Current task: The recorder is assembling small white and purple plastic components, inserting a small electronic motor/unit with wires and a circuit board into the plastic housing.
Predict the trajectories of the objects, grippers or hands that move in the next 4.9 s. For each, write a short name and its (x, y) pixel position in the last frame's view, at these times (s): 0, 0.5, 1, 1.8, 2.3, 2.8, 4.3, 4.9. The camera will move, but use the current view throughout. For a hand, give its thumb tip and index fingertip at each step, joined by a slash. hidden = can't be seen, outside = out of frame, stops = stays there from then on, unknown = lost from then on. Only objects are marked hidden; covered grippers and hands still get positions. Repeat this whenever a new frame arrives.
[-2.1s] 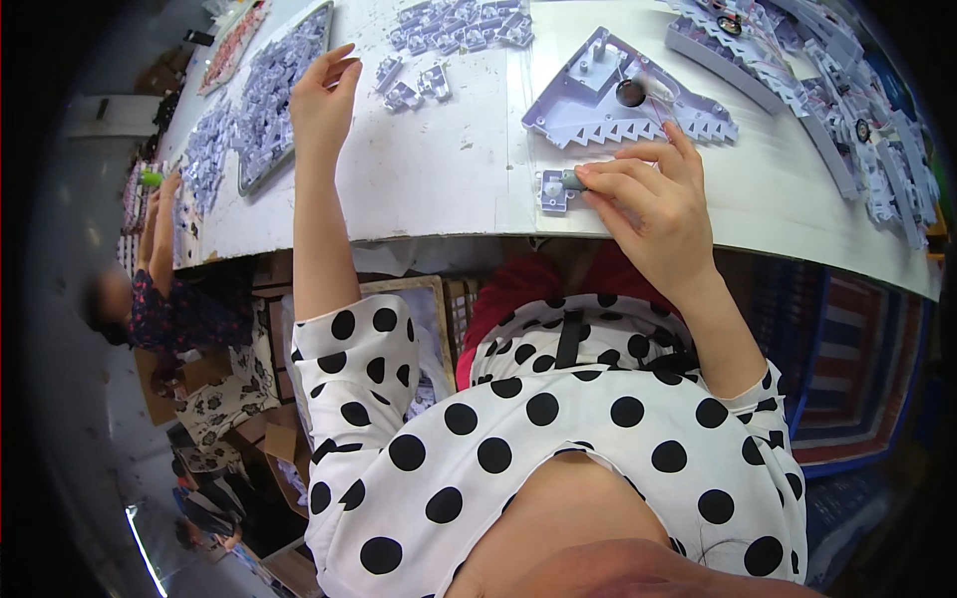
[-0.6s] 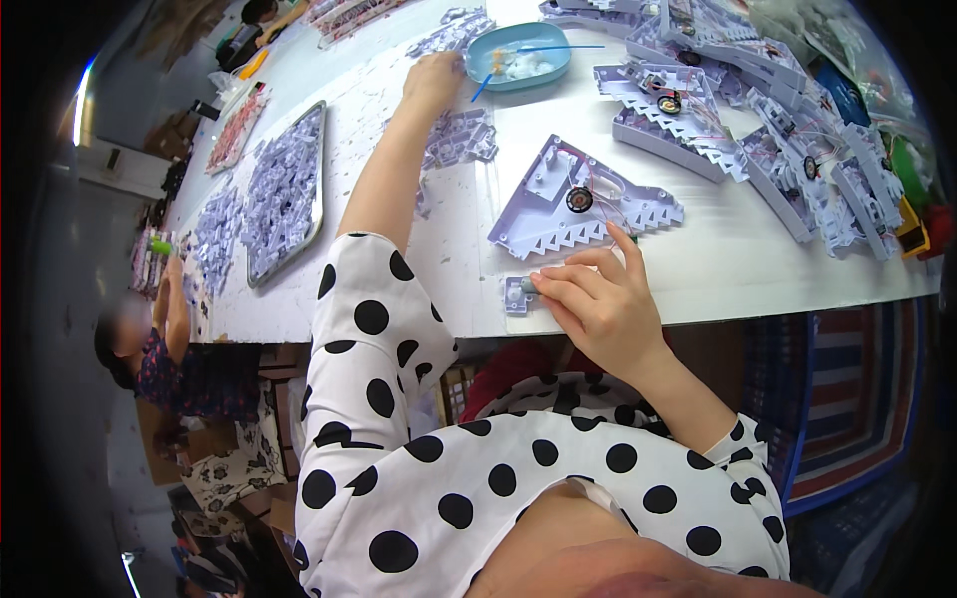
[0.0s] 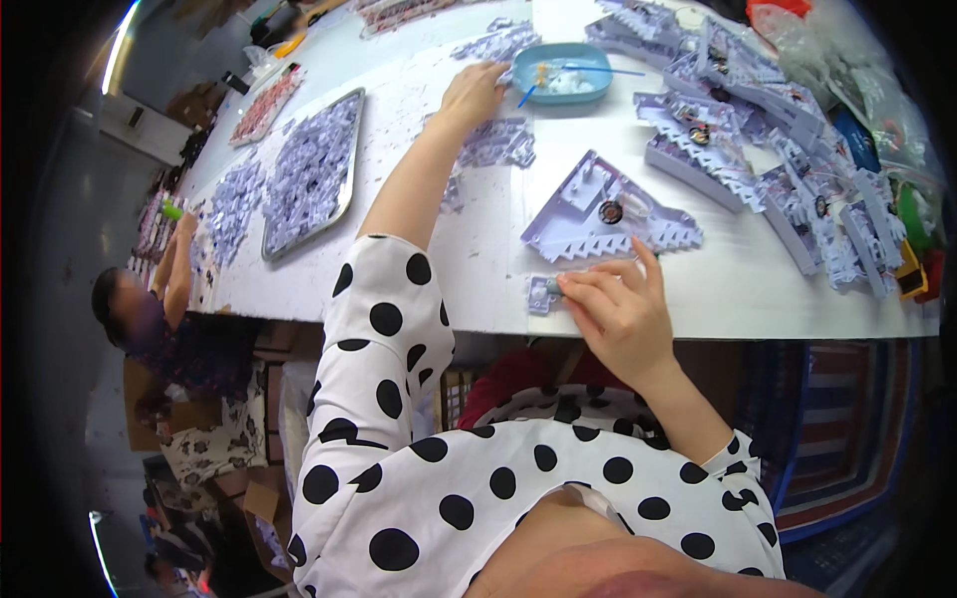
purple gearbox cover: hidden (485, 80) (458, 182) (467, 291) (454, 285) (512, 278) (541, 282) (547, 284)
left hand: (501, 84)/(507, 64) (478, 82)/(480, 71) (418, 179)/(435, 173) (457, 302)/(476, 270) (444, 315)/(459, 276) (505, 314)/(502, 274) (513, 321)/(535, 287) (525, 321)/(545, 294)

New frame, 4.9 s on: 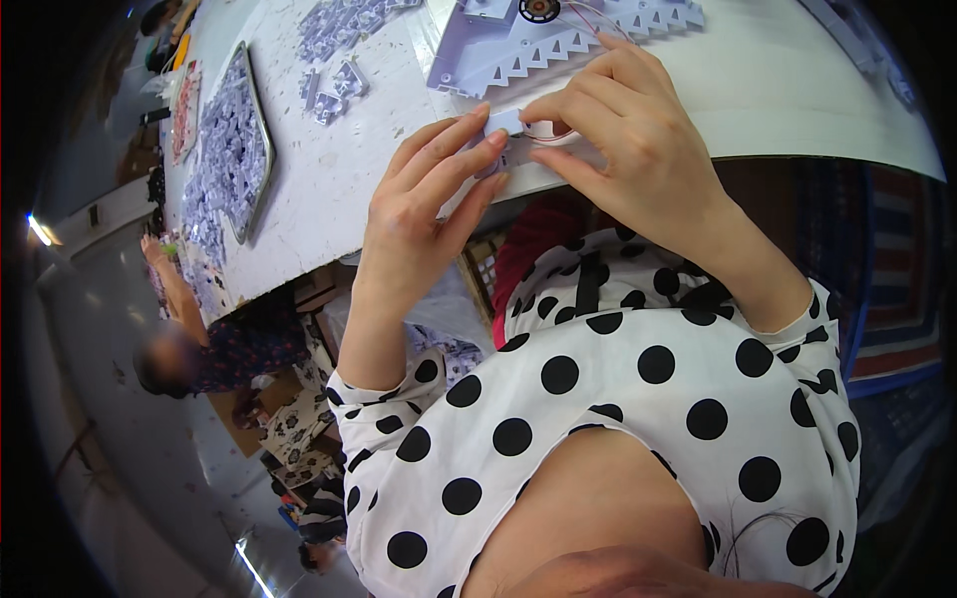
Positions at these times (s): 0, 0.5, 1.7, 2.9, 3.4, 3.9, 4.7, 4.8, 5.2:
triangular purple toy housing: (526, 36) (526, 36) (526, 36) (543, 45) (547, 65) (561, 64) (374, 37) outside hidden
small purple gearbox base: (490, 166) (493, 162) (458, 52) hidden hidden hidden hidden hidden hidden
purple gearbox cover: (502, 126) (499, 129) (475, 19) (496, 36) (496, 57) (514, 52) (312, 74) hidden hidden
left hand: (496, 180)/(505, 138) (489, 180)/(491, 151) (474, 54)/(447, 23) (509, 103)/(478, 48) (480, 113)/(461, 63) (519, 135)/(470, 63) (367, 130)/(290, 105) (386, 80)/(292, 45) unknown
right hand: (548, 142)/(541, 121) (541, 154)/(534, 133) (504, 31)/outside (607, 74)/outside (615, 114)/(581, 49) outside outside (529, 24)/outside (595, 71)/outside

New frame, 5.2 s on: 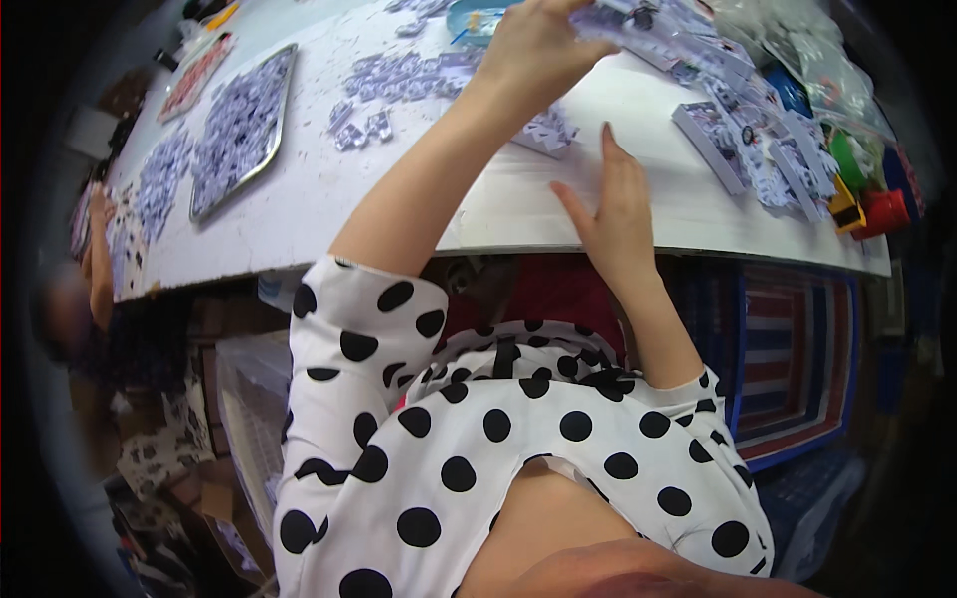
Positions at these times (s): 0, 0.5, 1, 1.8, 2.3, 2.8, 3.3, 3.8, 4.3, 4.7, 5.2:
triangular purple toy housing: (636, 21) (549, 26) (479, 40) (687, 83) (596, 74) (664, 84) (676, 94) stops
purple gearbox cover: hidden hidden hidden (661, 106) (618, 96) (681, 107) (699, 123) hidden hidden hidden hidden
stacked pair of purple toy housings: (544, 132) (544, 132) (544, 132) (544, 132) (561, 133) (636, 125) stops
triangular purple toy housing: hidden hidden hidden hidden hidden hidden outside outside outside (559, 23) (515, 180)
left hand: (599, 38)/outside outside (450, 84)/(423, 37) (529, 87)/(496, 51) (535, 94)/(518, 94) (585, 101)/(573, 70) (439, 169)/(424, 125) (439, 172)/(425, 136) (441, 171)/(438, 144) (431, 169)/(432, 148) (415, 158)/(418, 136)
right hand: (552, 187)/(606, 127) (566, 195)/(603, 141) (547, 197)/(596, 132) (690, 88)/(684, 80) (619, 62)/(604, 51) (671, 66)/(671, 55) (675, 14)/(676, 6) outside outside outside (623, 189)/(601, 165)

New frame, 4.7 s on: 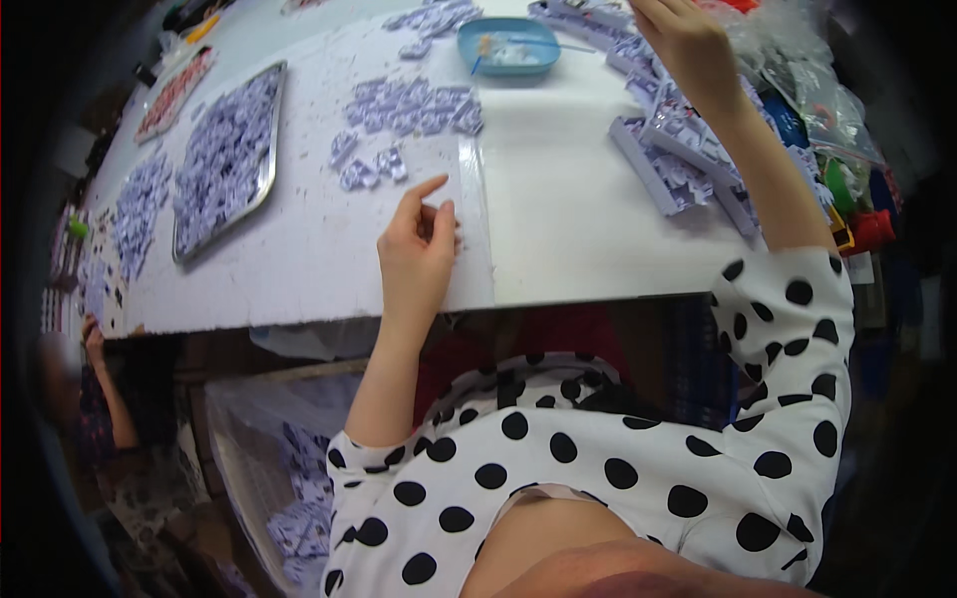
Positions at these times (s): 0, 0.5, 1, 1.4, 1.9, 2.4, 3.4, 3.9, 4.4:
triangular purple toy housing: (576, 50) (548, 228) (556, 223) (549, 197) stops
small grey motor: hidden (499, 226) (518, 241) (518, 237) (544, 199) (487, 214) (490, 239) (509, 227) (460, 249)
small purple gearbox base: (390, 163) (390, 163) (390, 163) (390, 163) (390, 163) (390, 163) (390, 163) (406, 172) (439, 265)
left hand: (447, 208)/(446, 183) (435, 198)/(436, 172) (511, 246)/(505, 229) (520, 246)/(504, 227) (520, 205)/(529, 197) (486, 236)/(481, 197) (449, 245)/(452, 210) (409, 190)/(407, 148) (451, 285)/(437, 237)
right hand: (640, 15)/outside (647, 232)/(631, 211) (609, 227)/(589, 199) (546, 263)/(551, 249) (544, 233)/(549, 194) (516, 220)/(510, 184) (512, 253)/(490, 225) (525, 240)/(512, 216) (475, 257)/(464, 239)

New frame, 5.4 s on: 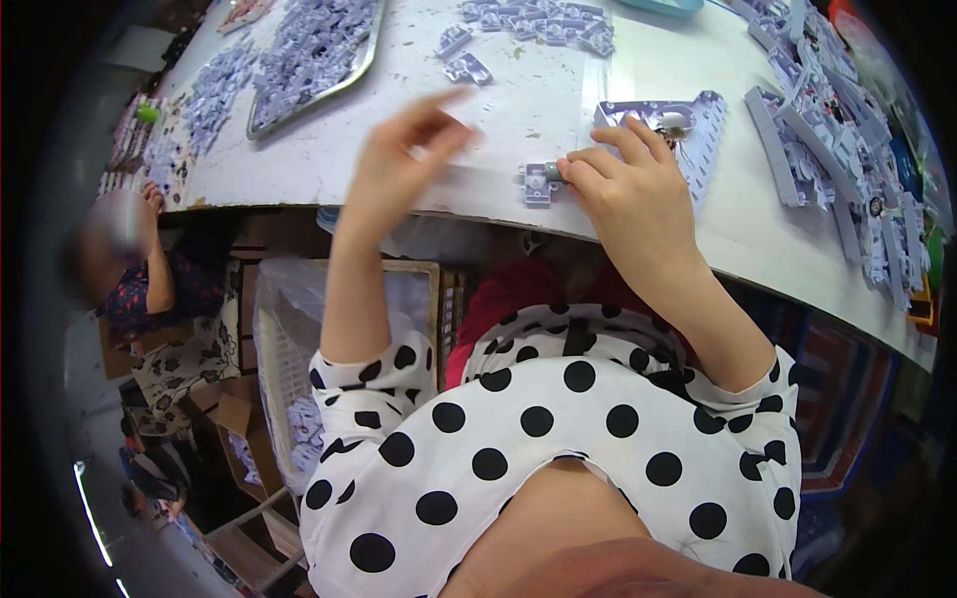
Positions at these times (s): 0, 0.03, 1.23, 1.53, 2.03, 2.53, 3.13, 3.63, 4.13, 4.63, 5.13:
small grey motor: (555, 172) (553, 172) (553, 166) (551, 167) (549, 169) (550, 169) (547, 170) (538, 182) (543, 168) (548, 168) hidden
small purple plastic piece: hidden hidden (404, 88) (425, 100) stops
purple gearbox cover: hidden hidden hidden hidden hidden hidden hidden outside (475, 142) (498, 146) (506, 162)
left hand: (461, 137)/(460, 105) (422, 109)/(421, 84) (407, 109)/(401, 69) (436, 115)/(427, 72) (500, 173)/(500, 139) (448, 58)/(451, 43) outside outside (464, 135)/(460, 119) (480, 187)/(498, 152) (491, 196)/(500, 151)
right hand: (586, 183)/(575, 168) (583, 182)/(573, 167) (579, 177)/(572, 162) (582, 176)/(573, 164) (584, 179)/(573, 168) (582, 181)/(577, 175) (571, 184)/(569, 180) (562, 200)/(551, 182) (576, 181)/(566, 169) (583, 177)/(569, 161) (554, 187)/(562, 179)

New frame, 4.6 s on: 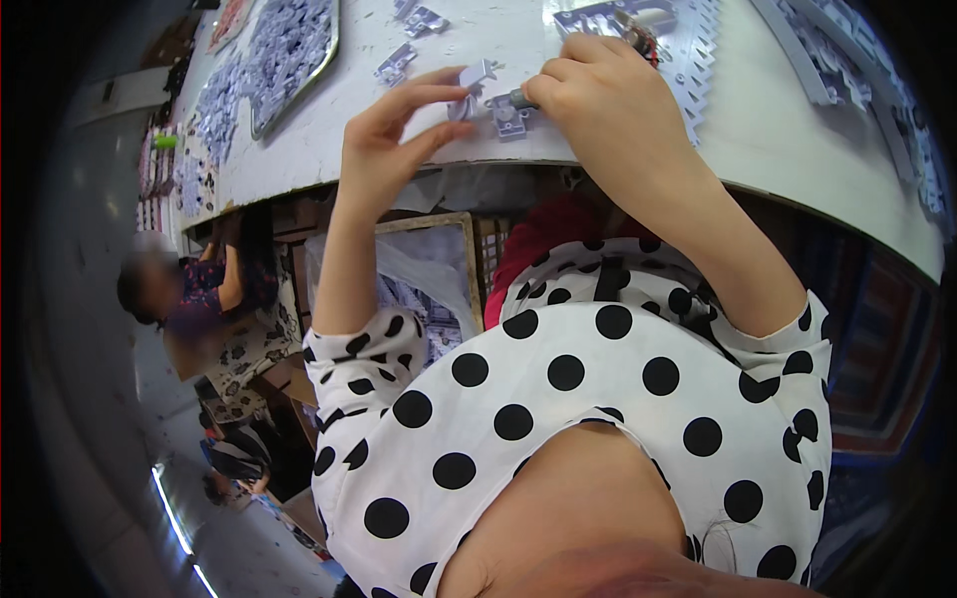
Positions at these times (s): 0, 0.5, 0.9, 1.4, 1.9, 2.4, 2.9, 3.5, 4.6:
triangular purple toy housing: (658, 37) (658, 37) (658, 37) (658, 37) (658, 37) (658, 37) (658, 37) (637, 54) (613, 37)
small grey motor: (520, 99) hidden hidden hidden (534, 100) hidden hidden (578, 38) hidden
purple gearbox cover: (470, 88) (481, 102) (481, 109) (491, 110) (513, 108) (516, 122) (515, 116) (552, 43) (649, 68)
left hand: (462, 133)/(469, 94) (474, 139)/(468, 93) (474, 146)/(467, 95) (481, 150)/(483, 99) (496, 147)/(502, 97) (522, 157)/(524, 110) (515, 170)/(518, 140) (555, 99)/(540, 63) (482, 71)/(475, 46)
right hand: (561, 100)/(542, 87) (528, 117)/(537, 107) (524, 133)/(539, 114) (530, 117)/(536, 87) (568, 107)/(550, 83) (578, 120)/(553, 101) (562, 141)/(545, 109) (673, 72)/(672, 34) (675, 126)/(687, 116)

